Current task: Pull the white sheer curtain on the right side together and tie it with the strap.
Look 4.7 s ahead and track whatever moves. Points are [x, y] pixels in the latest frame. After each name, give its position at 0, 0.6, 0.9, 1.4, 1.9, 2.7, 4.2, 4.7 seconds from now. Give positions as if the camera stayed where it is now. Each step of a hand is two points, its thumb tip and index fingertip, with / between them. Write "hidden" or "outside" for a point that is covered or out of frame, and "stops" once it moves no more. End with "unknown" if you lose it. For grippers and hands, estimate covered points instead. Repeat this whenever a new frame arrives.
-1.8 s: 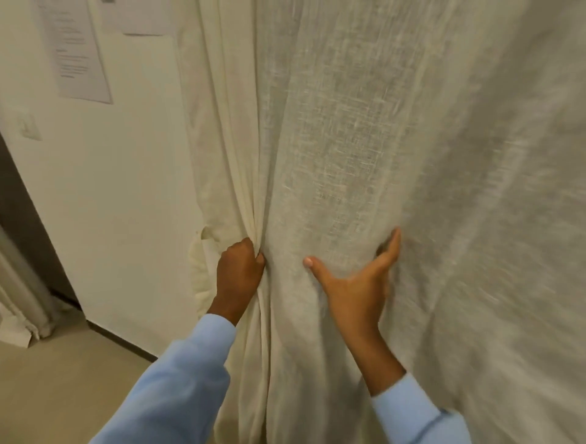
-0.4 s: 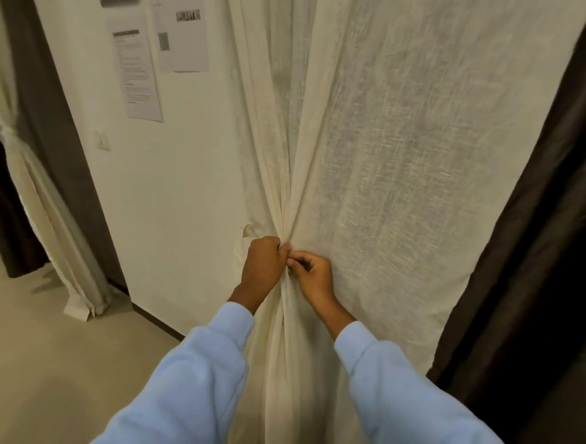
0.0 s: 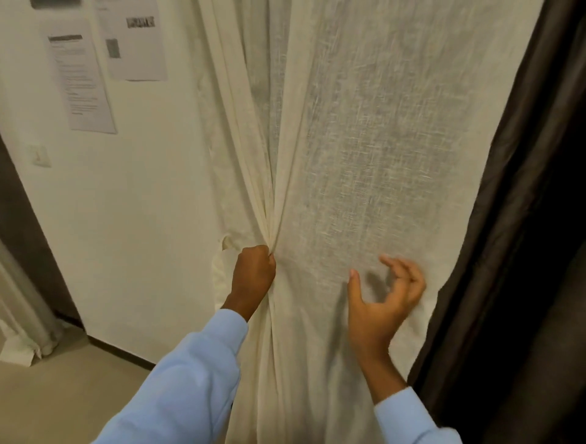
white sheer curtain: [330, 206] [295, 208] [278, 209] [275, 208] [271, 211] [276, 205] [277, 207] [288, 200]
white fabric strap: [221, 265] [221, 265] [221, 265] [221, 265] [221, 265] [227, 286] [287, 278] [307, 269]
left hand: [266, 255]/[262, 268] [267, 259]/[261, 265] [267, 258]/[260, 265] [260, 258]/[256, 261] [271, 257]/[263, 279] [235, 258]/[237, 272] [289, 249]/[276, 282] [313, 226]/[276, 209]
right hand: [351, 271]/[380, 258] [320, 264]/[326, 259] [279, 253]/[305, 240] [287, 267]/[292, 260] [271, 268]/[262, 260] [288, 248]/[281, 251] unknown

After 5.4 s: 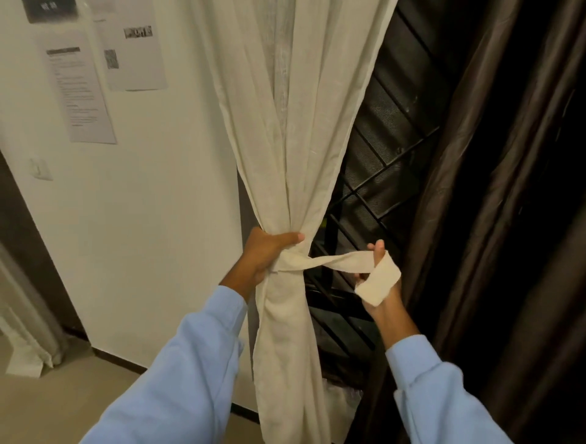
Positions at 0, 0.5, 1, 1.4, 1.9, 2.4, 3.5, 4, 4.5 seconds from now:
white sheer curtain: [288, 209] [294, 208] [302, 210] [294, 210] [300, 207] [301, 206] [300, 205] [297, 206] [305, 205]
white fabric strap: [343, 262] [309, 279] [333, 258] [290, 264] [279, 254] [264, 248] [307, 292] [316, 256] [335, 248]
left hand: [306, 238]/[290, 227] [303, 229]/[289, 226] [311, 230]/[307, 224] [303, 230]/[300, 218] [287, 262]/[277, 261] [254, 246]/[254, 259] [282, 231]/[284, 235] [296, 236]/[288, 228] [312, 245]/[311, 240]
right hand: [376, 243]/[364, 249] [333, 261]/[304, 280] [304, 241]/[299, 242] [287, 250]/[283, 258] [284, 266]/[296, 256] [297, 264]/[318, 248] [301, 254]/[304, 251] [340, 252]/[334, 252] [347, 241]/[345, 233]

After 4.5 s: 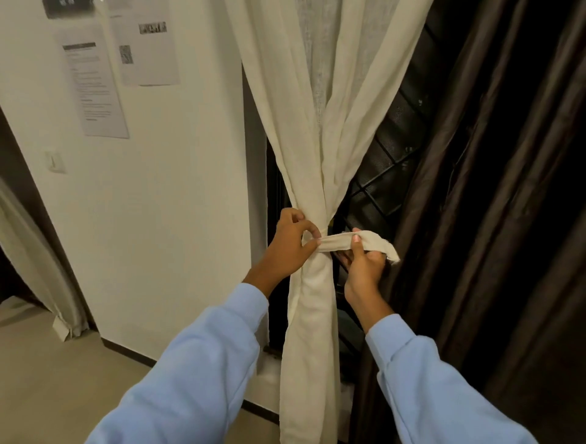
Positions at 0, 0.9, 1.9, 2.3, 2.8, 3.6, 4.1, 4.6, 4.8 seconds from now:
white fabric strap: [344, 242] [320, 251] [319, 245] [328, 242] [324, 233] [296, 251] [293, 251] [298, 246] [293, 235]
left hand: [320, 241]/[319, 236] [295, 242]/[299, 251] [304, 239]/[305, 250] [317, 239]/[320, 227] [309, 240]/[310, 244] [304, 244]/[306, 242] [300, 243]/[300, 245] [313, 270]/[294, 233] [317, 277]/[305, 248]
right hand: [355, 237]/[353, 230] [322, 251]/[315, 255] [313, 261]/[314, 252] [326, 259]/[321, 251] [325, 231]/[330, 226] [308, 255]/[317, 254] [314, 250]/[306, 240] [314, 247]/[311, 241] [315, 269]/[334, 245]

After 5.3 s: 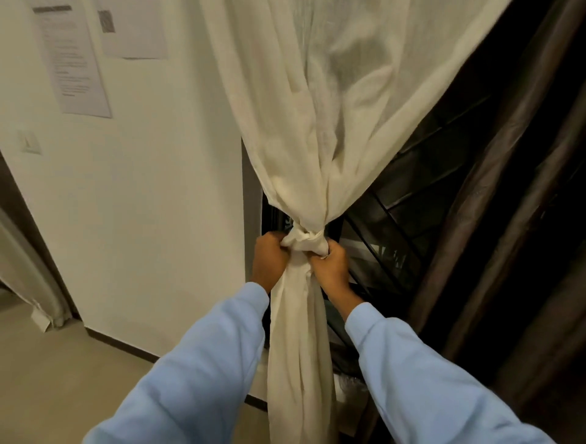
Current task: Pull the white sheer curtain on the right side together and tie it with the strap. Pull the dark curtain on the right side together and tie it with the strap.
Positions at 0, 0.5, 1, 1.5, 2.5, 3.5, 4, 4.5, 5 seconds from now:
white sheer curtain: [313, 197] [312, 191] [314, 181] [289, 195] [305, 182] stops
dark brown curtain: [513, 229] [513, 229] [513, 229] [513, 229] outside outside outside outside outside
left hand: [280, 251]/[283, 256] [284, 306]/[282, 295] [264, 251]/[268, 257] [269, 297]/[267, 304] [460, 262]/[452, 248] [527, 205]/[534, 188] outside/[563, 162] [543, 179]/[532, 168] [548, 189]/[549, 186]
right hand: [311, 254]/[312, 252] [302, 313]/[306, 308] [288, 263]/[286, 267] [277, 290]/[288, 285] [469, 271]/[469, 260] [581, 175]/[574, 172] [548, 199]/[560, 193] [560, 188]/outside [579, 201]/outside

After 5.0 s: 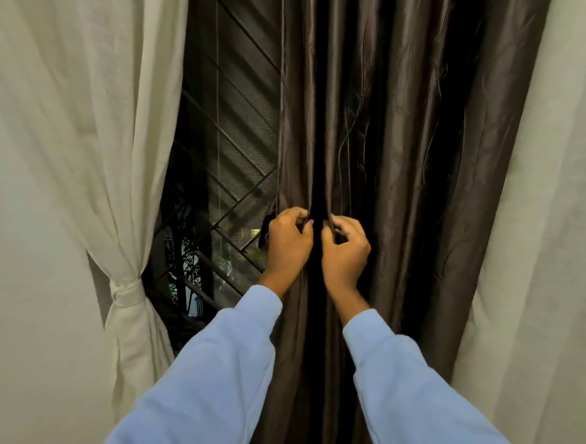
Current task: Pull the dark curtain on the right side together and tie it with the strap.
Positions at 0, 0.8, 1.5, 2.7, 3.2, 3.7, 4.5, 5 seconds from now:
dark brown curtain: [380, 211] [378, 225] [396, 218] [388, 215] [365, 212] [338, 208] [342, 209] [352, 213]
left hand: [308, 221]/[308, 219] [326, 227]/[323, 219] [342, 233]/[343, 232] [323, 227]/[322, 226] [304, 238]/[300, 232] [321, 242]/[318, 234] [330, 241]/[328, 236] [341, 233]/[335, 228]
right hand: [327, 227]/[329, 217] [320, 246]/[312, 246] [388, 231]/[398, 221] [351, 259]/[346, 245] [369, 226]/[419, 208] [355, 238]/[364, 231] [334, 242]/[349, 236] [330, 261]/[328, 249]

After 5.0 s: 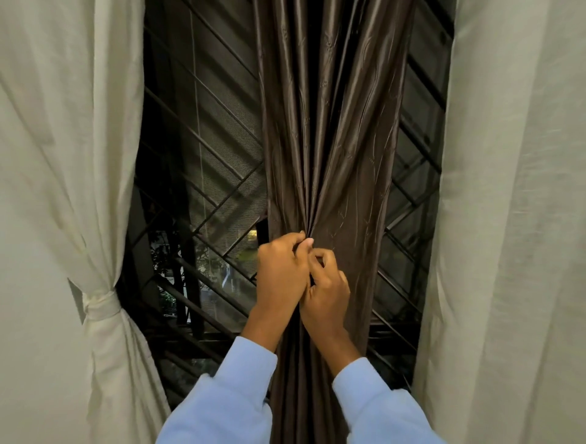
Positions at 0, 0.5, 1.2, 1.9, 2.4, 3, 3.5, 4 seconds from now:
dark brown curtain: [322, 215] [314, 212] [311, 206] [307, 204] [301, 192] [304, 195] [307, 184] [307, 182]
dark brown strap with white fastener: [262, 231] [262, 231] [262, 231] [262, 231] [262, 231] [241, 235] [289, 244] [308, 232]
left hand: [310, 236]/[305, 231] [296, 237]/[295, 236] [303, 237]/[302, 232] [305, 237]/[303, 251] [308, 245]/[312, 256] [274, 215]/[257, 225] [306, 208]/[312, 212] [306, 227]/[313, 210]
right hand: [304, 265]/[301, 253] [355, 240]/[377, 228] [342, 233]/[357, 227] [297, 219]/[313, 191] [319, 216]/[310, 198] [319, 215]/[314, 198] [308, 227]/[307, 198] [326, 217]/[316, 201]

